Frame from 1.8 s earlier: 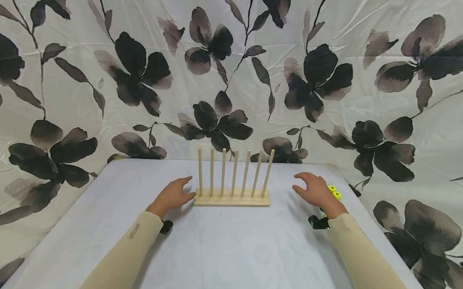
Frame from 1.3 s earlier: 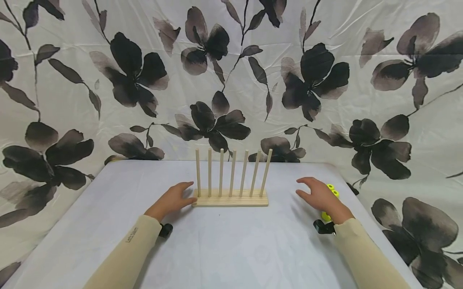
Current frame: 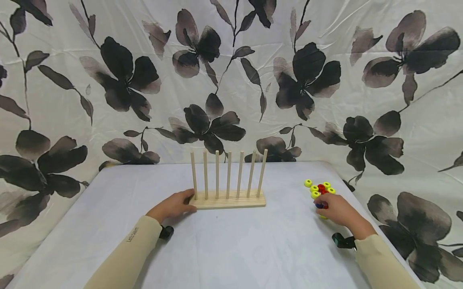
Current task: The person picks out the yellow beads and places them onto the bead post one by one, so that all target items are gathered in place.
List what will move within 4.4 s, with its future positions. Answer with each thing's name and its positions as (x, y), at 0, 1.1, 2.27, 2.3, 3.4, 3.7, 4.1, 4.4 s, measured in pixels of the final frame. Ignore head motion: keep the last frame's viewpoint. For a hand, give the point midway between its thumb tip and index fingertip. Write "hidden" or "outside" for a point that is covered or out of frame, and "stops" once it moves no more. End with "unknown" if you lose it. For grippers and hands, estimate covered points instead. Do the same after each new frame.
yellow bead: (323, 216) (322, 213) (291, 195) (290, 195) (264, 179) (257, 174) (249, 169) (245, 166)
right hand: (307, 208) (311, 214) (282, 194) (281, 193) (256, 179) (249, 174) (241, 170) (238, 166)

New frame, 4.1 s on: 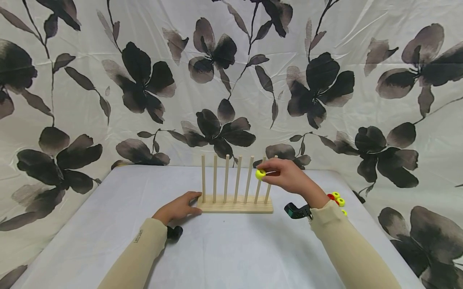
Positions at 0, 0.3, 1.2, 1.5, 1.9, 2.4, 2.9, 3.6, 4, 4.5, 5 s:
yellow bead: (260, 173) (256, 171) (241, 160) (235, 156) (226, 153) (216, 150) (208, 150) (203, 152) (202, 154) (204, 201) (204, 201)
right hand: (252, 174) (249, 170) (234, 160) (229, 156) (220, 152) (210, 151) (202, 150) (197, 152) (196, 154) (196, 155) (206, 153)

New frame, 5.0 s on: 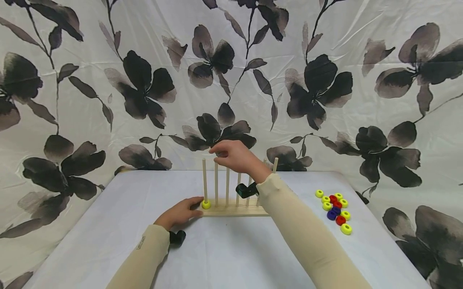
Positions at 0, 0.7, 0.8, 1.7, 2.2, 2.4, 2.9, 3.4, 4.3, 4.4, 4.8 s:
right hand: (206, 156) (227, 150) (233, 149) (271, 156) (284, 166) (288, 170) (298, 179) (304, 189) (314, 201) (314, 202) (316, 205)

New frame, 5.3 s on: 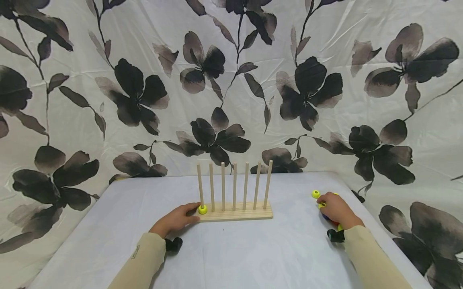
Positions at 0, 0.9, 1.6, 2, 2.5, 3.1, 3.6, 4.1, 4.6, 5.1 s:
yellow bead: (320, 206) (316, 200) (305, 197) (299, 194) (293, 190) (283, 185) (273, 179) (265, 176) (250, 171) (238, 167)
right hand: (312, 206) (304, 201) (293, 196) (289, 192) (282, 190) (274, 185) (265, 179) (256, 176) (243, 171) (231, 167)

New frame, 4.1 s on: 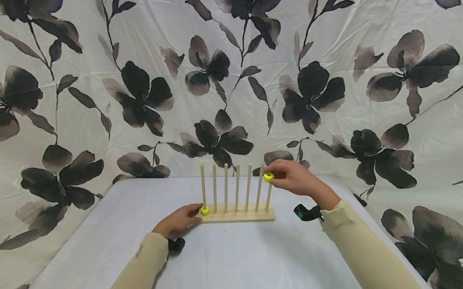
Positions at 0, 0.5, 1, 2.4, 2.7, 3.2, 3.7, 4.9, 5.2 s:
yellow bead: (268, 177) (255, 172) (242, 168) (225, 162) (220, 161) (210, 161) (205, 162) (202, 163) (205, 206)
right hand: (259, 177) (246, 172) (235, 168) (218, 162) (213, 160) (203, 161) (198, 162) stops

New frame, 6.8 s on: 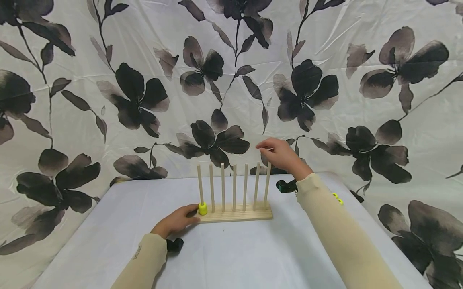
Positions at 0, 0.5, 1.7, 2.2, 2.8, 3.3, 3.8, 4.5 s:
right hand: (251, 149) (269, 157) (292, 180) (298, 187) (303, 194) (306, 196) (308, 199) (302, 201)

